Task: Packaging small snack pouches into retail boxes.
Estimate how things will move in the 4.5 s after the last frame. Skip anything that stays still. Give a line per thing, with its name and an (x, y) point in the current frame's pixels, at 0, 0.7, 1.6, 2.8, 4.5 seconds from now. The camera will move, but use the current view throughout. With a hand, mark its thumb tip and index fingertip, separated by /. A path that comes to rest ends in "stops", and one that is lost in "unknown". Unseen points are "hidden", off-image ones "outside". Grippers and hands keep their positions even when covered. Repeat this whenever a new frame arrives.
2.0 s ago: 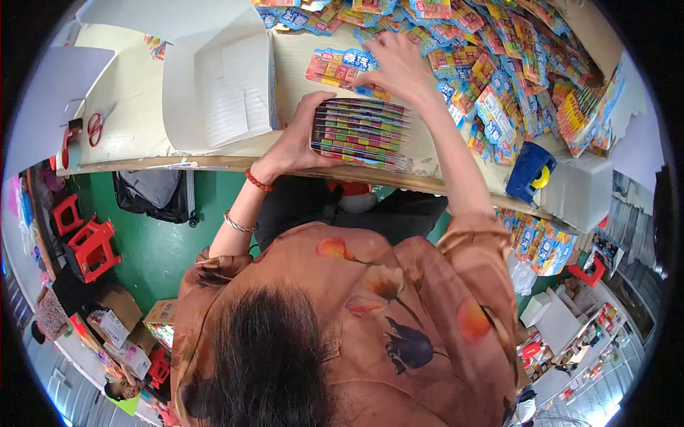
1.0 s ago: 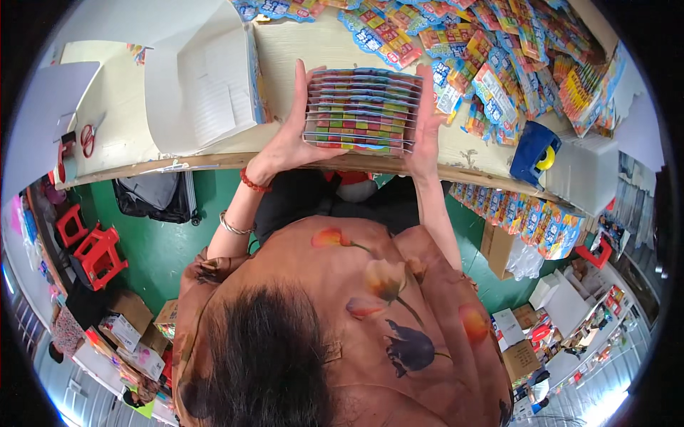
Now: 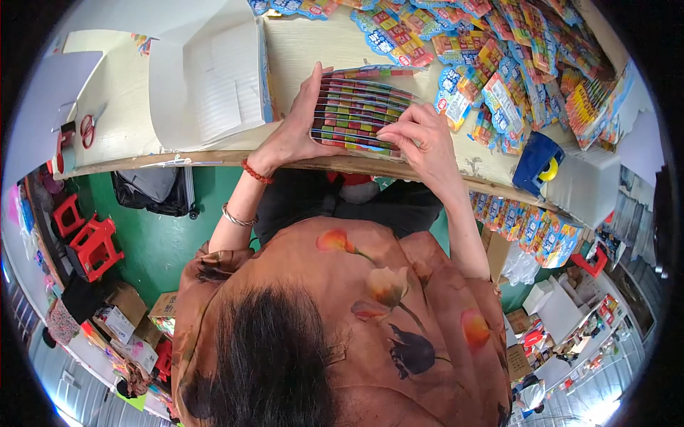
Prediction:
stack of colorful snack pouches: (361, 112) (367, 109) (361, 122) (363, 119) (201, 102)
colorful snack pouch: hidden (475, 98) (413, 60) (419, 67) hidden
left hand: (347, 150)/(317, 61) (350, 142)/(322, 55) (334, 151)/(333, 85) (341, 154)/(302, 65) (201, 150)/(145, 63)
right hand: (385, 139)/(386, 135) (515, 123)/(513, 106) (431, 56)/(430, 26) (409, 117)/(420, 97) (289, 126)/(276, 14)

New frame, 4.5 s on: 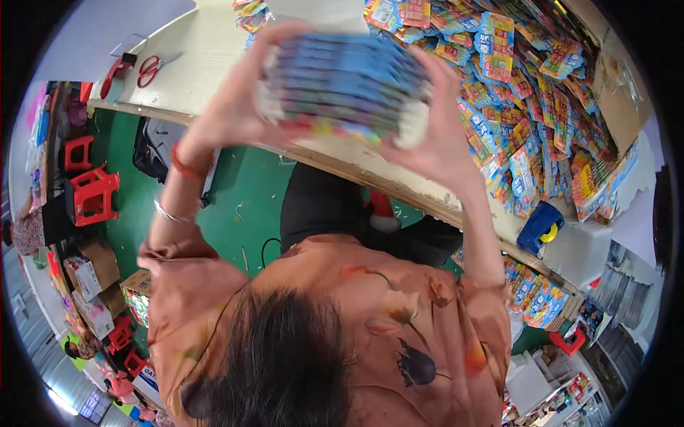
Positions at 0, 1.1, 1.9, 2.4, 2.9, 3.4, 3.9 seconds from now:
white cardboard retail box: (315, 15) (325, 75) (329, 66) (328, 69) (306, 22) stops
stack of colorful snack pouches: (342, 85) (328, 90) (336, 92) (345, 104) (334, 55) (328, 51) (323, 47)
left hand: (307, 124)/(313, 29) (313, 114)/(300, 60) (324, 118)/(328, 53) (315, 139)/(333, 69) (309, 84)/(307, 24) (301, 89)/(305, 13) (411, 86)/(422, 54)
right hand: (378, 139)/(415, 54) (367, 105)/(365, 99) (364, 117)/(360, 118) (373, 72)/(401, 63) (362, 30)/(367, 26) (424, 84)/(422, 74) (503, 67)/(519, 67)

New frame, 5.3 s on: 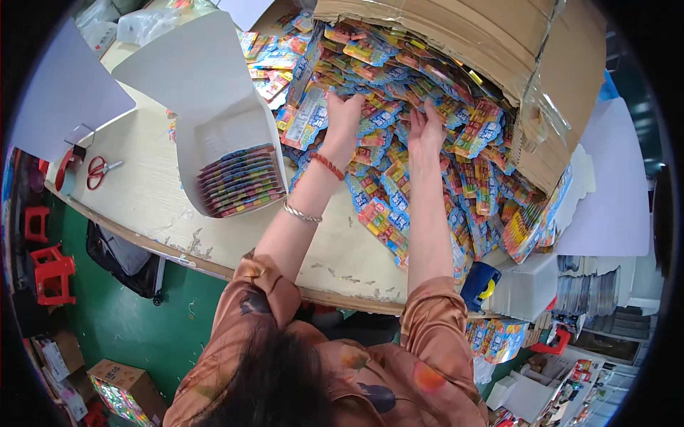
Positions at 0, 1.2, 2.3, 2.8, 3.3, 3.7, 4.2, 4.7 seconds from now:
stack of colorful snack pouches: hidden hidden (347, 201) (324, 219) (323, 219) (340, 218) (345, 244) (343, 237)
left hand: (361, 96)/(350, 90) (362, 145)/(358, 127) (350, 205)/(328, 184) (327, 219)/(317, 203) (327, 216)/(315, 199) (319, 224)/(311, 205) (344, 200)/(336, 178) (308, 251)/(287, 229)
right hand: (426, 99)/(430, 104) (448, 98)/(442, 97) (359, 225)/(364, 211) (414, 220)/(422, 210) (360, 237)/(362, 211) (342, 248)/(360, 219) (361, 269)/(371, 230) (363, 255)/(362, 219)

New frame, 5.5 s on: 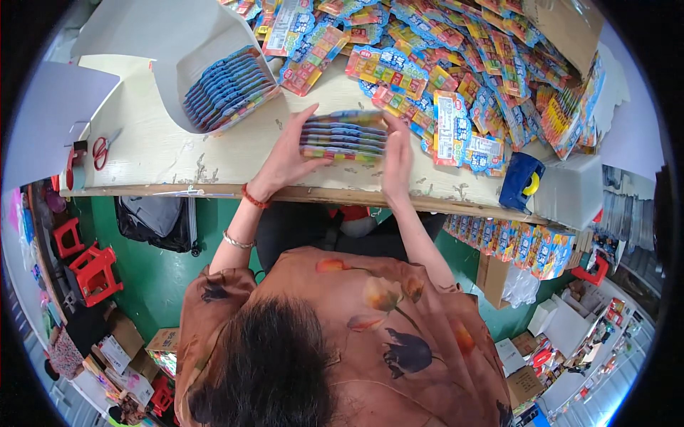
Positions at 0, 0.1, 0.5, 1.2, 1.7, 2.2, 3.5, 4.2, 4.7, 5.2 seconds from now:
stack of colorful snack pouches: (343, 137) (339, 144) (339, 150) (343, 156) (340, 164) (341, 159) (333, 157) stops
colorful snack pouch: (450, 128) (450, 128) (445, 133) (438, 141) (353, 115) hidden hidden hidden hidden hidden
colorful snack pouch: (404, 109) (404, 109) (404, 109) (404, 109) (404, 109) (384, 111) hidden hidden hidden hidden
left hand: (329, 160)/(316, 106) (324, 165)/(317, 120) (327, 171)/(313, 119) (326, 176)/(320, 133) (325, 182)/(314, 124) (320, 185)/(313, 117) (321, 182)/(303, 126) (325, 181)/(279, 106) (323, 186)/(285, 111) (322, 186)/(289, 110)
right hand: (395, 132)/(397, 110) (409, 96)/(420, 90) (402, 79)/(408, 75) (445, 141)/(454, 134) (382, 117)/(371, 119) (408, 125)/(423, 107) (319, 54)/(325, 29) (388, 127)/(369, 114) (404, 136)/(380, 109) (381, 154)/(374, 117)

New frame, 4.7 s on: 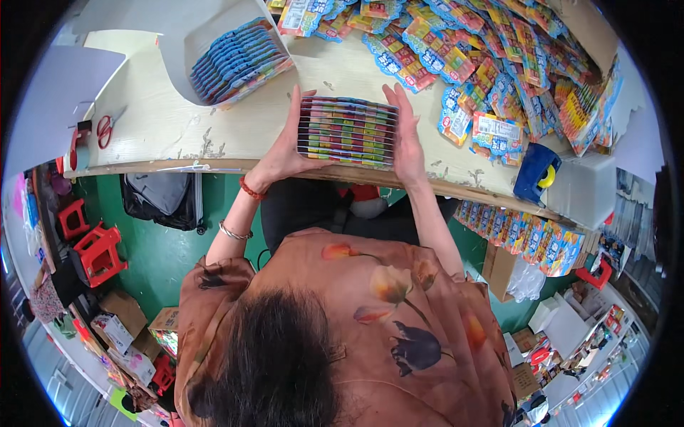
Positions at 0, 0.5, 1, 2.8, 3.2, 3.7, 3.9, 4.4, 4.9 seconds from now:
stack of colorful snack pouches: (347, 131) (346, 132) (346, 132) (348, 138) (193, 31) (207, 21) (209, 18) (216, 18) (224, 18)
left hand: (334, 163)/(297, 85) (332, 164)/(300, 84) (332, 165)/(299, 86) (328, 166)/(318, 103) (197, 66)/(147, 24) (212, 48)/(180, 13) (214, 46)/(182, 12) (209, 37)/(183, 13) (215, 35)/(190, 17)
right hand: (421, 115)/(396, 87) (396, 133)/(389, 95) (393, 136)/(387, 96) (379, 164)/(381, 106) (254, 33)/outside (243, 26)/outside (236, 25)/(218, 13) (231, 30)/(227, 30) outside

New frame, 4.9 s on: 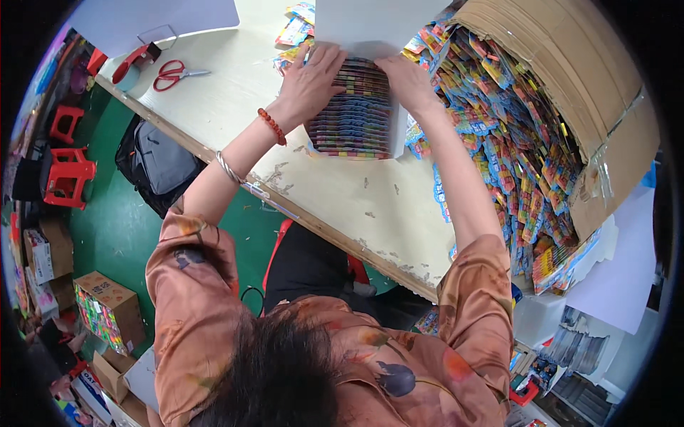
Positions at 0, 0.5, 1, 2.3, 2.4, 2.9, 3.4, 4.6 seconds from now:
white cardboard retail box: (355, 98) (356, 100) (384, 205) (377, 209) (375, 207) (375, 203) (373, 202) (392, 181)
stack of colorful snack pouches: (349, 129) (351, 129) (360, 230) (354, 227) (353, 226) (350, 226) (345, 217) (375, 203)
stack of colorful snack pouches: (358, 79) (353, 80) (394, 186) (391, 192) (390, 191) (391, 185) (389, 181) (400, 158)
left hand: (341, 86)/(335, 53) (306, 111)/(306, 102) (329, 186)/(336, 168) (327, 214)/(340, 181) (330, 217)/(339, 183) (314, 218)/(326, 195) (358, 275)/(367, 242) (405, 246)/(412, 225)
right hand: (383, 67)/(375, 58) (404, 96)/(407, 86) (424, 218)/(445, 205) (384, 153)/(382, 150) (385, 152)/(383, 144) (373, 151)/(375, 141) (412, 240)/(415, 231) (437, 150)/(438, 152)

